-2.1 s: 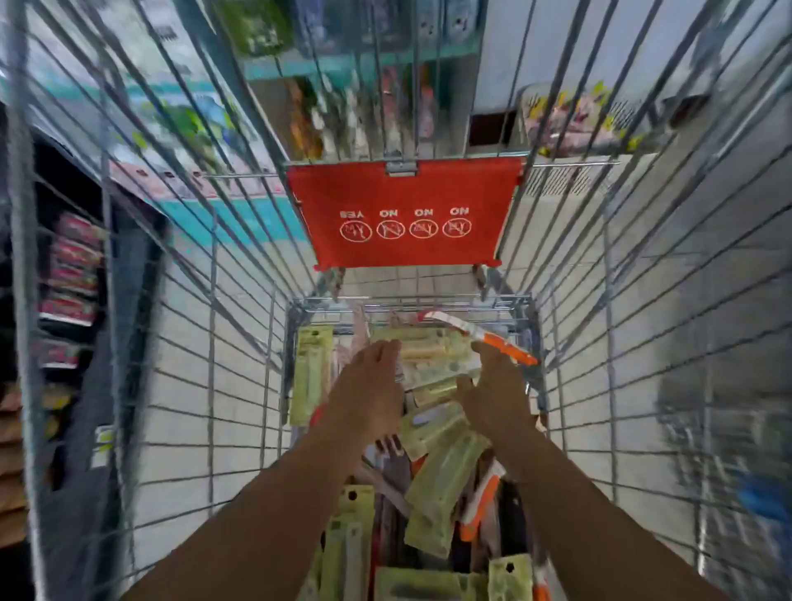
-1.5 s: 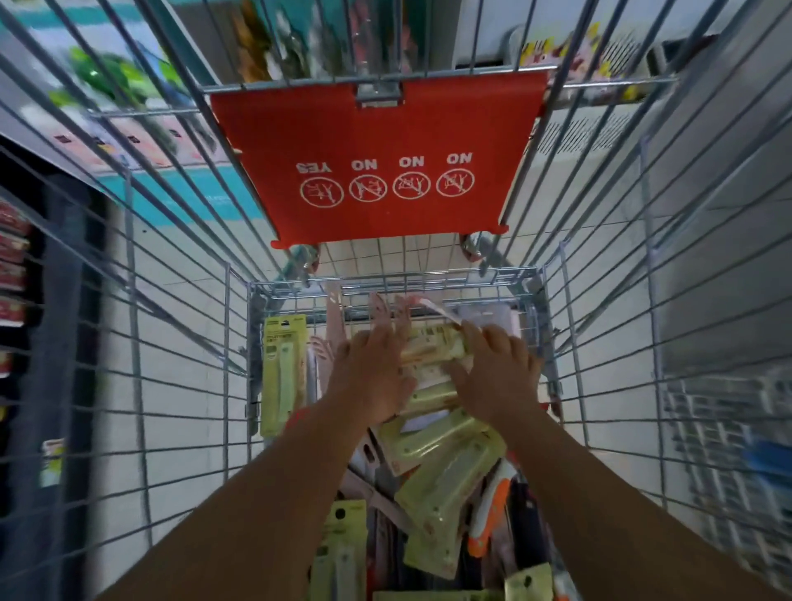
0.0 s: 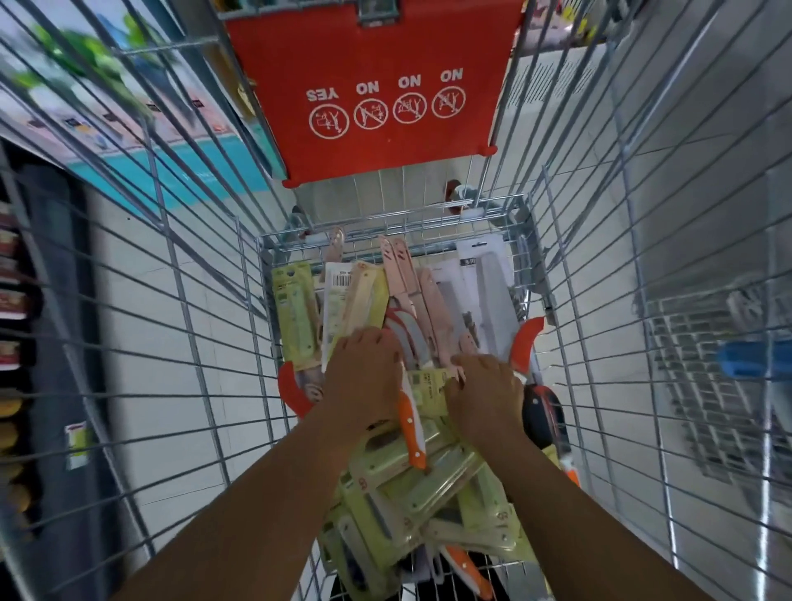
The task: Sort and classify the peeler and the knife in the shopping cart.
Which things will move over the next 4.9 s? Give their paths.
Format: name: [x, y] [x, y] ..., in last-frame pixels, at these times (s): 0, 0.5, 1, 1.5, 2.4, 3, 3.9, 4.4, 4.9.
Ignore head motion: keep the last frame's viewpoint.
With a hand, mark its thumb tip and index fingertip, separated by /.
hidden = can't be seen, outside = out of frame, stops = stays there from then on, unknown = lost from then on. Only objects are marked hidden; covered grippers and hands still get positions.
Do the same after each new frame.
large black-handled knife on white card: [497, 316] [497, 316] [497, 316] [497, 316] [497, 316] [497, 316] [497, 316] [497, 316] [494, 334]
beige peeler in yellow pack: [356, 304] [360, 288] [309, 301] [320, 305] stops
curved knife with orange handle: [408, 409] [404, 397] [406, 403] [396, 383] [376, 345] stops
curved knife with orange handle: [525, 353] [525, 353] [525, 353] [525, 353] [525, 353] [525, 353] [559, 447] [543, 433] hidden
left hand: [397, 355]/[398, 345] [362, 322]/[344, 292] [312, 340]/[295, 313] [446, 392]/[458, 340] [464, 427]/[479, 389] [469, 450]/[467, 436] [477, 459]/[499, 413] [492, 449]/[496, 417] [410, 386]/[404, 407]
right hand: [452, 375]/[451, 352] [391, 349]/[398, 333] [392, 352]/[398, 325] [468, 392]/[491, 341] [471, 438]/[457, 410] [500, 448]/[527, 427] [532, 467]/[563, 436] [527, 450]/[545, 425] [499, 422]/[523, 400]

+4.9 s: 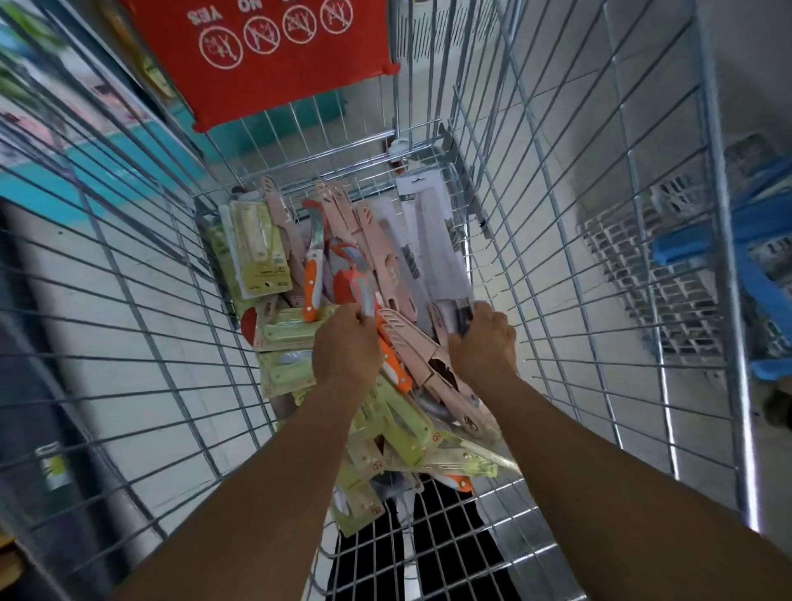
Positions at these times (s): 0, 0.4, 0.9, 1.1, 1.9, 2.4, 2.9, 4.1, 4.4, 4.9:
large black-handled knife on white card: [442, 258] [443, 253] [470, 317] [472, 311] [483, 296] stops
beige peeler in yellow pack: [259, 247] [259, 247] [259, 247] [259, 247] [259, 247] [259, 247] [259, 247] [350, 185] [408, 179] [409, 167]
green peeler in yellow pack: [295, 328] [295, 328] [295, 328] [295, 328] [295, 328] [295, 328] [320, 308] hidden hidden hidden
left hand: [363, 308]/[361, 329] [413, 332]/[417, 292] [442, 385]/[461, 357] [429, 388]/[444, 364] [411, 382]/[419, 357] [403, 331]/[412, 325] [302, 304]/[273, 281] [310, 216]/[312, 207] [353, 195]/[347, 181] [360, 246]/[341, 224]
right hand: [455, 328]/[475, 306] [457, 330]/[484, 288] [499, 398]/[531, 339] [501, 403]/[543, 352] [465, 384]/[465, 335] [435, 341]/[434, 314] [382, 304]/[396, 282] [366, 212]/[358, 230] [404, 205]/[408, 205] [406, 184]/[415, 186]

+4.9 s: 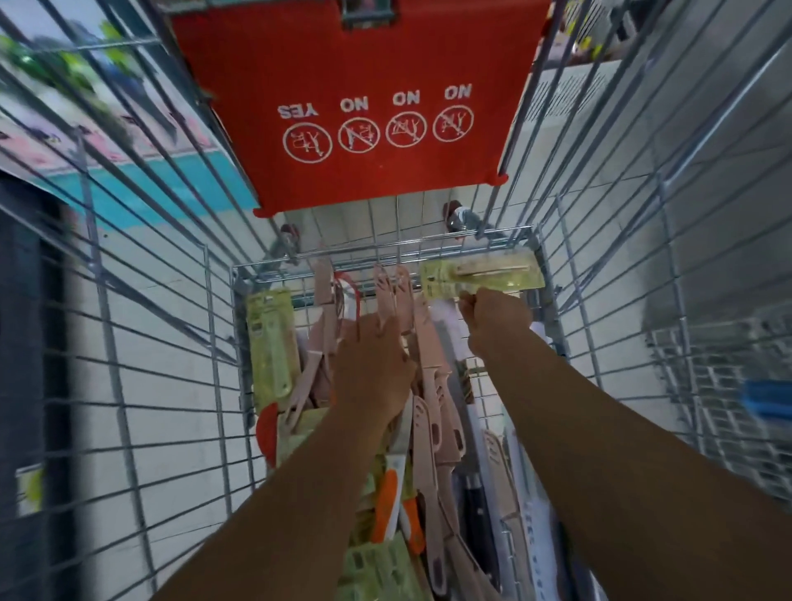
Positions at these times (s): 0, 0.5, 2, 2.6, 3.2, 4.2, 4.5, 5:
green peeler in yellow pack: [273, 347] [273, 347] [273, 347] [283, 330] [423, 294] [480, 305] stops
green peeler in yellow pack: hidden hidden hidden [381, 457] [381, 457] [391, 416] [380, 452] [352, 473]
green peeler in yellow pack: [338, 579] [338, 579] [338, 579] [338, 579] [338, 579] [338, 579] [338, 579] [373, 600]
curved knife with orange handle: [346, 310] [341, 334] hidden [337, 448] hidden [334, 377] stops
curved knife with orange handle: hidden hidden [443, 405] [443, 405] [443, 405] [480, 377] [492, 407] [492, 407]
pink sheathed knife: [396, 304] [396, 304] [405, 325] [407, 334] stops
left hand: [408, 354]/[392, 322] [402, 339]/[386, 317] [344, 433]/[344, 405] [305, 372]/[276, 343] [410, 350]/[381, 273] [365, 444]/[370, 385] [362, 473]/[352, 437] [358, 523]/[323, 453]
right hand: [475, 291]/[484, 293] [466, 316]/[460, 304] [351, 394]/[358, 367] [347, 402]/[333, 363] [409, 325]/[406, 346] [467, 381]/[470, 364] [453, 502]/[448, 470] [367, 526]/[410, 489]

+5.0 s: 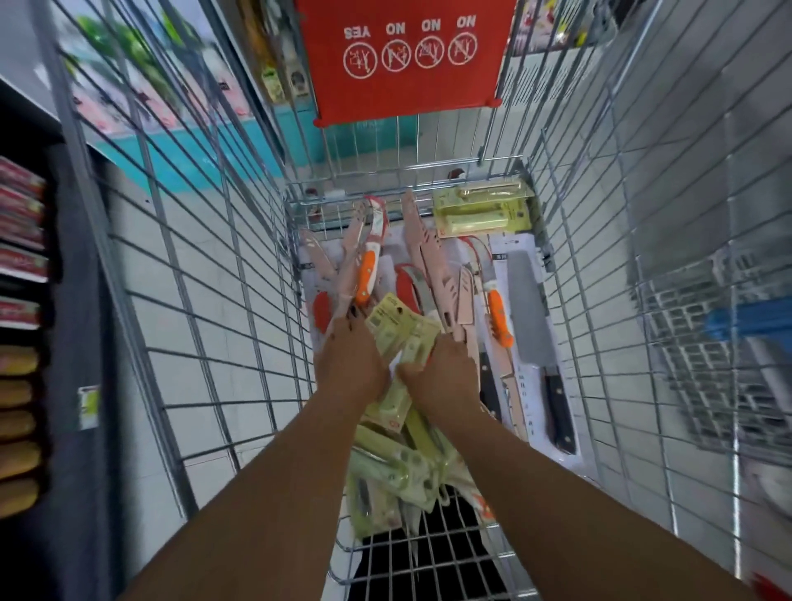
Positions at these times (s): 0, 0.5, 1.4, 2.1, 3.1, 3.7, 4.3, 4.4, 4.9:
green peeler in yellow pack: [384, 332] [374, 349] [403, 244] [433, 184] [480, 191] stops
green peeler in yellow pack: [408, 369] [406, 362] [474, 277] [486, 206] [486, 218] stops
bunch of yellow peeler packs: hidden hidden [384, 406] [384, 406] [384, 406] [385, 399] [386, 424] [391, 428] [393, 443]
green peeler in yellow pack: hidden hidden [435, 432] [435, 432] [435, 432] [434, 431] [435, 413] [432, 417] [439, 436]
left hand: [388, 368]/[360, 323] [388, 369]/[376, 361] [423, 280]/[370, 230] [416, 210]/[405, 186] [423, 278]/[422, 247] [391, 408]/[343, 363] [408, 426]/[344, 405] [406, 429]/[357, 411] [402, 453]/[358, 394]
right hand: [397, 365]/[428, 348] [399, 371]/[435, 328] [475, 282]/[468, 291] [471, 188]/[478, 187] [476, 235]/[475, 232] [426, 399]/[421, 350] [424, 431]/[454, 382] [421, 439]/[448, 389] [428, 429]/[440, 423]

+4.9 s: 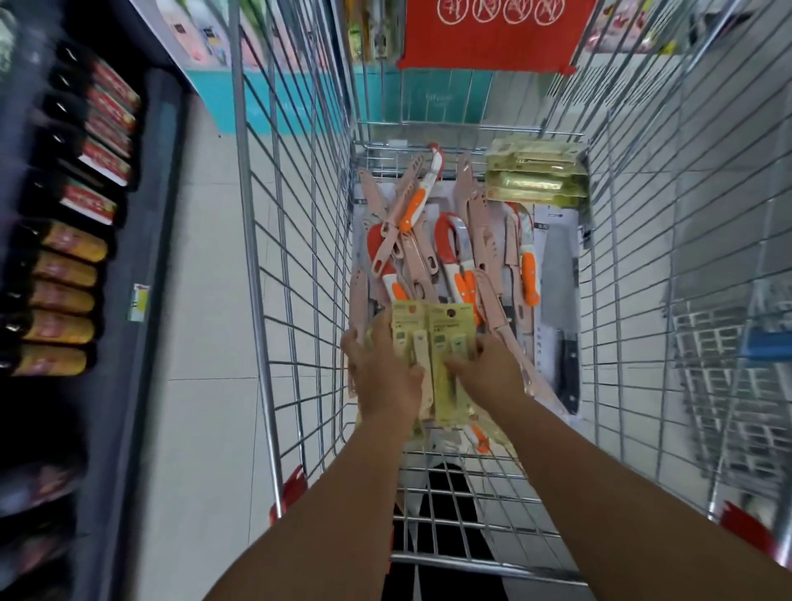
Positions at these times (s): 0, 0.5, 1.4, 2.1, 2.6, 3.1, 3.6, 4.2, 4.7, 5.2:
bunch of yellow peeler packs: [410, 359] [411, 351] [409, 273] [455, 182] [503, 183] [547, 161] [541, 172] stops
green peeler in yellow pack: [453, 359] [449, 363] [454, 294] [564, 117] [603, 38] [603, 38] [603, 38] hidden hidden hidden
beige peeler in yellow pack: hidden hidden [386, 407] [386, 407] [386, 407] [386, 407] [386, 407] [386, 407] [401, 357] [385, 337]
left hand: [416, 369]/[387, 308] [412, 364]/[394, 344] [419, 286]/[400, 270] [466, 172]/[449, 162] [510, 167]/[504, 154] [514, 178]/[542, 143] [500, 195]/[528, 150] [433, 310]/[427, 258] [401, 385]/[383, 319] [392, 342]/[386, 345]
right hand: [443, 356]/[455, 354] [446, 353]/[449, 344] [464, 302]/[454, 295] [550, 171]/[554, 168] [517, 169]/[501, 175] [544, 163]/[540, 161] [539, 176]/[567, 166] [464, 314]/[478, 273] [463, 409]/[475, 357] [498, 352]/[482, 351]

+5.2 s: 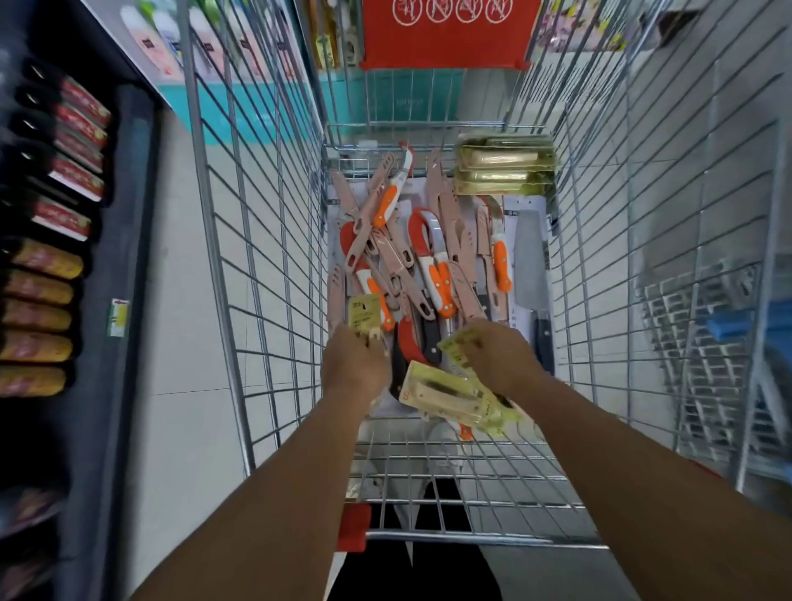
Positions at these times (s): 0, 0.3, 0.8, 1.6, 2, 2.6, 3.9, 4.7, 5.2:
beige peeler in yellow pack: [366, 335] [374, 359] [372, 346] [439, 236] [423, 172] [494, 147] [509, 147] stops
bunch of yellow peeler packs: [458, 390] [444, 392] [458, 349] [489, 219] [516, 150] [513, 172] stops
left hand: [368, 334]/[363, 338] [380, 356]/[371, 354] [371, 332]/[362, 332] [453, 180]/[450, 192] [446, 116]/[437, 129] [510, 104]/[500, 116] [426, 230]/[435, 182] [417, 314]/[429, 267] [437, 333]/[454, 308]
right hand: [472, 339]/[458, 340] [439, 412]/[441, 363] [437, 353]/[449, 344] [468, 198]/[463, 213] [525, 120]/[519, 131] [505, 118]/[487, 123] [471, 221]/[485, 199] [469, 322]/[466, 302] [470, 319]/[491, 303]

